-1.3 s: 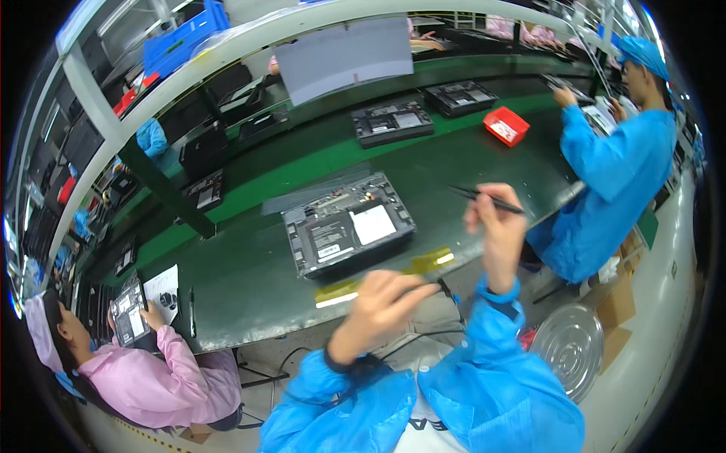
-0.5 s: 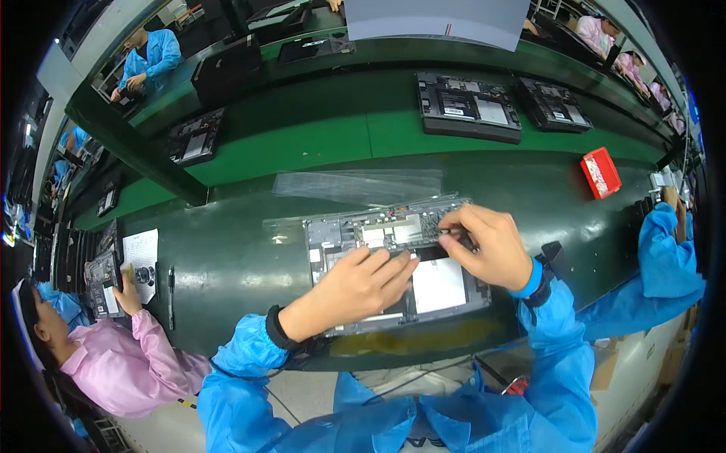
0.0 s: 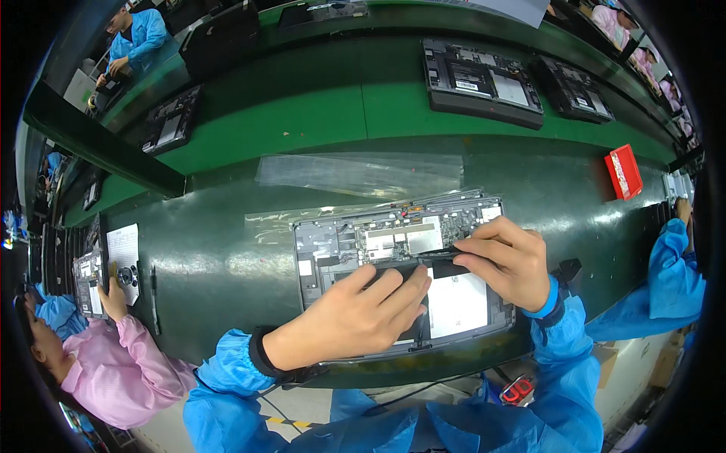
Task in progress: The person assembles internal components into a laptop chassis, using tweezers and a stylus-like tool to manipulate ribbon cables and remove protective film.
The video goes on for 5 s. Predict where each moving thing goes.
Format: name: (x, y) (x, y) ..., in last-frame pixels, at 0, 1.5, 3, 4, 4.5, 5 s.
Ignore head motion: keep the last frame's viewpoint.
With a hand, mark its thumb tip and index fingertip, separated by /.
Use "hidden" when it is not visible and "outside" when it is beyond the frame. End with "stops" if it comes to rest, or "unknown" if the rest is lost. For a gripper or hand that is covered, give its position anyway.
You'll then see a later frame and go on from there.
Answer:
black tweezers: (445, 251) (460, 256) (470, 226) (487, 316) (473, 423) (535, 364)
left hand: (408, 308)/(413, 283) (406, 309)/(422, 287) (430, 313)/(449, 291) (439, 326)/(457, 305) (446, 425)/(456, 418) (483, 400)/(496, 369)
right hand: (461, 262)/(461, 244) (475, 262)/(485, 249) (471, 258)/(483, 226) (490, 294)/(478, 276) (466, 428)/(471, 415) (517, 364)/(525, 357)

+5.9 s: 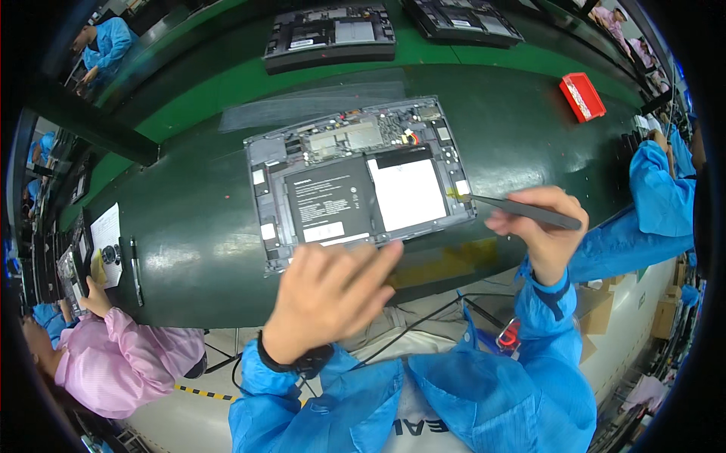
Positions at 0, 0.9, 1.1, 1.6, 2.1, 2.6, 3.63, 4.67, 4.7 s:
black tweezers: (526, 211) (529, 195) (517, 248) (482, 271) (486, 271) (606, 200) (419, 91) (476, 116) (475, 115)
open laptop chassis with battery: (358, 181) (358, 181) (358, 181) (358, 181) (358, 181) (358, 181) (358, 181) (392, 152) (393, 151)
small piece of yellow tape: (456, 195) (368, 199) stops
small piece of yellow tape: hidden hidden hidden hidden hidden (569, 190) (414, 145) (430, 129) (430, 129)
left hand: (384, 289)/(398, 243) (404, 297)/(401, 239) (457, 340)/(465, 298) (453, 324)/(455, 274) (453, 323)/(451, 277) (436, 303)/(454, 260) (414, 197)/(425, 155) (277, 193)/(249, 160) (277, 192)/(250, 160)
right hand: (502, 218)/(506, 195) (505, 202)/(502, 192) (501, 250)/(500, 244) (467, 267)/(471, 254) (468, 270)/(473, 259) (606, 202)/(601, 177) (415, 100)/(413, 52) (464, 128)/(475, 151) (461, 127)/(473, 150)

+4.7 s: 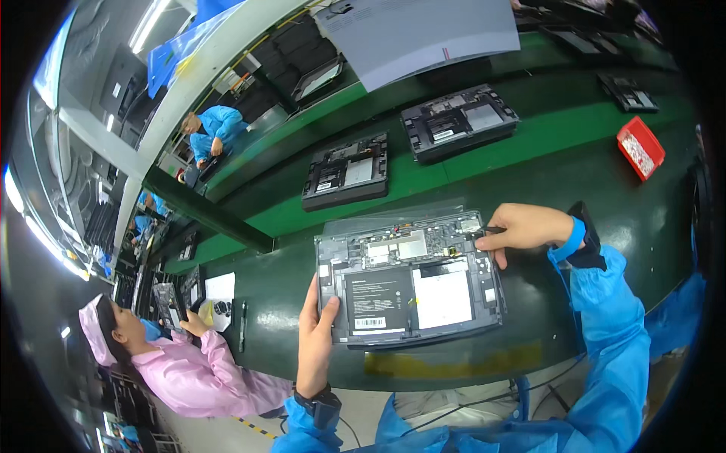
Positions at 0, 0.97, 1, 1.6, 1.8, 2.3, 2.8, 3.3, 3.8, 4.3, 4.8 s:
black tweezers: (495, 230) hidden hidden hidden hidden hidden hidden (498, 238) (481, 248) (477, 263) (477, 264)
open laptop chassis with battery: (407, 279) (409, 249) (405, 249) (304, 187) stops
stack of open laptop chassis: (459, 121) (459, 121) (459, 121) (459, 121) (459, 121) (489, 126) (601, 219) (607, 211) stops
left hand: (336, 299)/(325, 274) (367, 268)/(374, 258) (364, 270)/(370, 259) (309, 169)/(301, 168) (383, 142)/(389, 144) (426, 119)/(434, 126) (583, 229)/(567, 205) (454, 311)/(458, 292) (453, 313)/(456, 286) (449, 318)/(456, 291) (447, 315)/(456, 292)
right hand: (478, 246)/(496, 261) (466, 227)/(477, 247) (466, 227)/(477, 247) (545, 140)/(544, 150) (539, 110)/(537, 116) (528, 124)/(528, 135) (653, 240)/(651, 231) (525, 238)/(513, 239) (487, 248)/(489, 238) (489, 269)/(483, 254) (488, 268)/(484, 253)

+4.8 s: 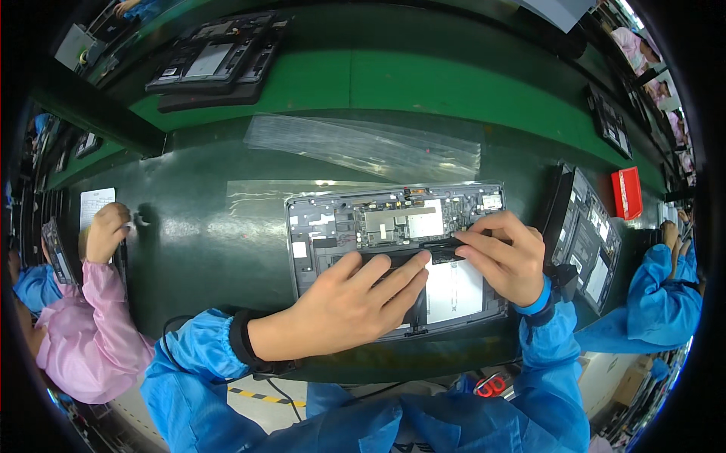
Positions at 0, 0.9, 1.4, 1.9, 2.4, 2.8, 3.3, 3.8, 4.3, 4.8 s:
black tweezers: (447, 243) (453, 240) (486, 228) (486, 227) (487, 227) (443, 202) (466, 268) (458, 279) (450, 304) (457, 404)
left hand: (392, 300)/(413, 276) (393, 298)/(418, 271) (389, 304)/(411, 273) (391, 297)/(418, 267) (395, 297)/(422, 263) (394, 292)/(422, 261) (394, 289)/(418, 257) (397, 284)/(423, 253) (378, 291)/(419, 267) (428, 406)/(447, 395)
right hand: (459, 253)/(463, 235) (457, 233)/(468, 234) (455, 233)/(465, 234) (456, 232)/(465, 234) (458, 231)/(468, 233) (441, 226)/(458, 200) (455, 232)/(453, 217) (457, 253)/(438, 230) (466, 304)/(459, 268) (455, 414)/(460, 396)

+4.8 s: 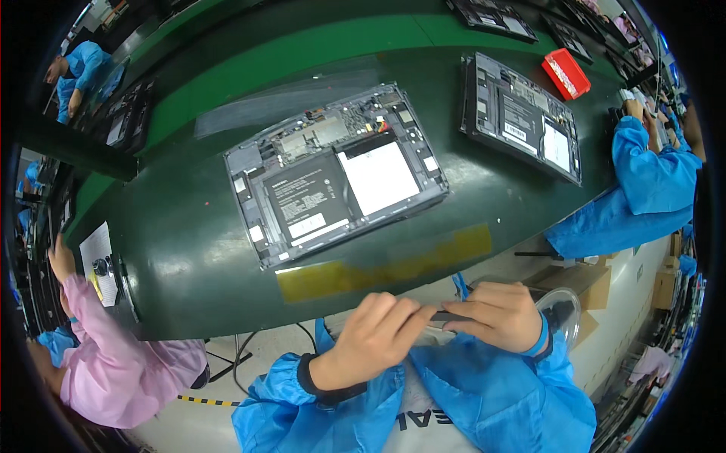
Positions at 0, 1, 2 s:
black tweezers: (449, 316) (493, 257) (411, 159)
left hand: (420, 327)/(430, 305) (451, 296)/(457, 255) (363, 250)/(357, 204)
right hand: (454, 330)/(447, 304) (472, 254)/(479, 245) (391, 176)/(389, 161)

